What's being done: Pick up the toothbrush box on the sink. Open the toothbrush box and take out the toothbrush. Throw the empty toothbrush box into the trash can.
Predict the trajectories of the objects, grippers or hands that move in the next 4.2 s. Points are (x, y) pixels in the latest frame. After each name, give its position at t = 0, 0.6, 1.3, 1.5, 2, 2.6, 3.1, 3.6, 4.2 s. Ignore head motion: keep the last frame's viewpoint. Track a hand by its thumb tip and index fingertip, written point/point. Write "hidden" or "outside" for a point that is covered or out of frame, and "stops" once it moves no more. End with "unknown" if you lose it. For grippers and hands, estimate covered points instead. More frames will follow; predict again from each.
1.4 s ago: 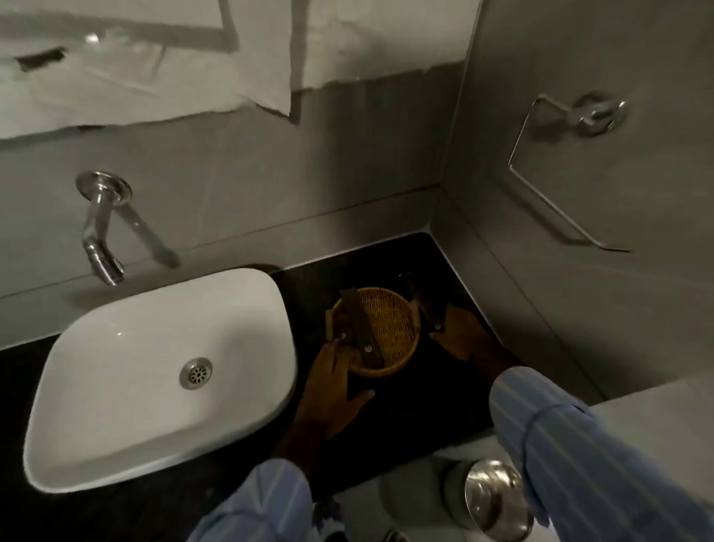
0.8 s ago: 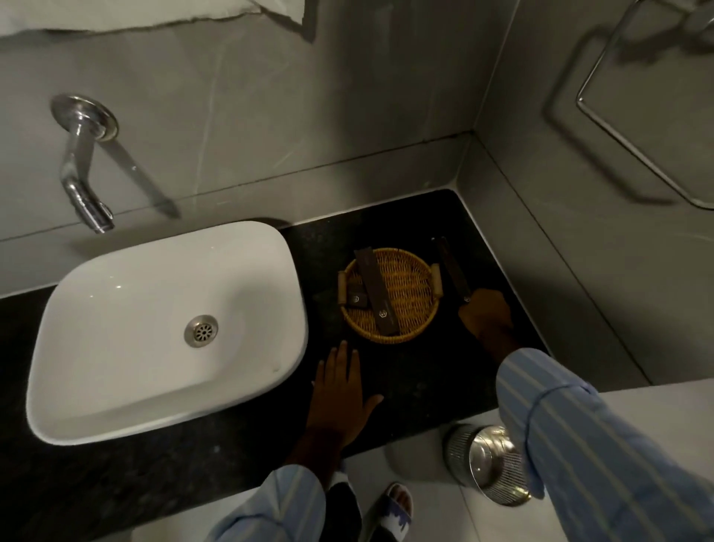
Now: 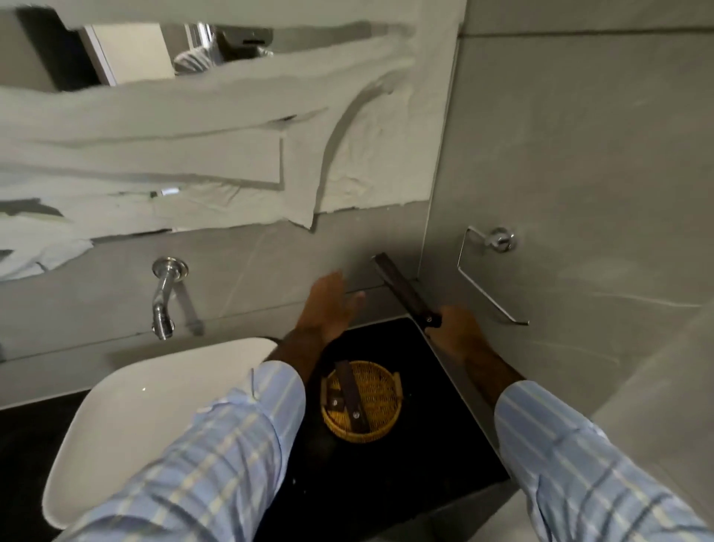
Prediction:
long brown toothbrush box: (406, 291) (402, 269) (393, 259) (404, 259) (408, 230) (401, 201) (418, 197) (450, 175) (437, 359)
white toothbrush: hidden hidden hidden hidden hidden (353, 258) (363, 261) (353, 268) (405, 351)
small red and blue toothpaste tube: hidden hidden hidden hidden hidden (366, 264) (373, 266) (349, 293) (407, 375)
left hand: (364, 295)/(339, 270) (365, 238)/(367, 239) (367, 239)/(358, 239) (358, 248)/(357, 245) (338, 255)/(347, 253) (364, 255)/(372, 262) (368, 264)/(372, 279) (347, 292)/(351, 308) (405, 374)/(406, 381)
right hand: (427, 328)/(435, 325) (441, 313)/(441, 297) (405, 278)/(396, 290) (403, 261)/(389, 266) (401, 237)/(397, 240) (397, 200)/(398, 210) (416, 195)/(413, 203) (456, 176)/(452, 184) (452, 366)/(449, 372)

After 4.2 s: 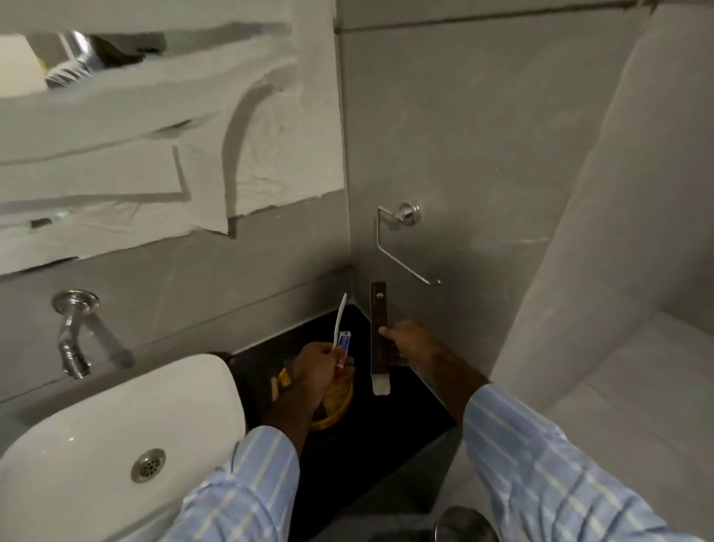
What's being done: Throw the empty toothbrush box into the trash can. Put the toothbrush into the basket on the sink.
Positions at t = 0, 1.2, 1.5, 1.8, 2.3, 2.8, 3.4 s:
long brown toothbrush box: (379, 331) outside outside outside outside outside hidden
white toothbrush: (337, 327) (442, 496) (442, 492) (445, 468) (392, 396) (344, 365) (329, 359)
small red and blue toothpaste tube: (343, 350) (435, 524) (433, 519) (432, 479) (395, 404) (312, 357) (312, 359)
left hand: (339, 349)/(343, 356) (436, 522)/(439, 527) (434, 515)/(434, 519) (432, 477)/(428, 481) (392, 398)/(391, 396) (311, 359)/(310, 352) (314, 359)/(311, 350)
right hand: (380, 331)/(378, 337) (498, 539)/outside (497, 509)/(497, 518) (448, 456)/(445, 448) (399, 395)/(394, 393) (342, 360)/(337, 321) (326, 349)/(329, 331)

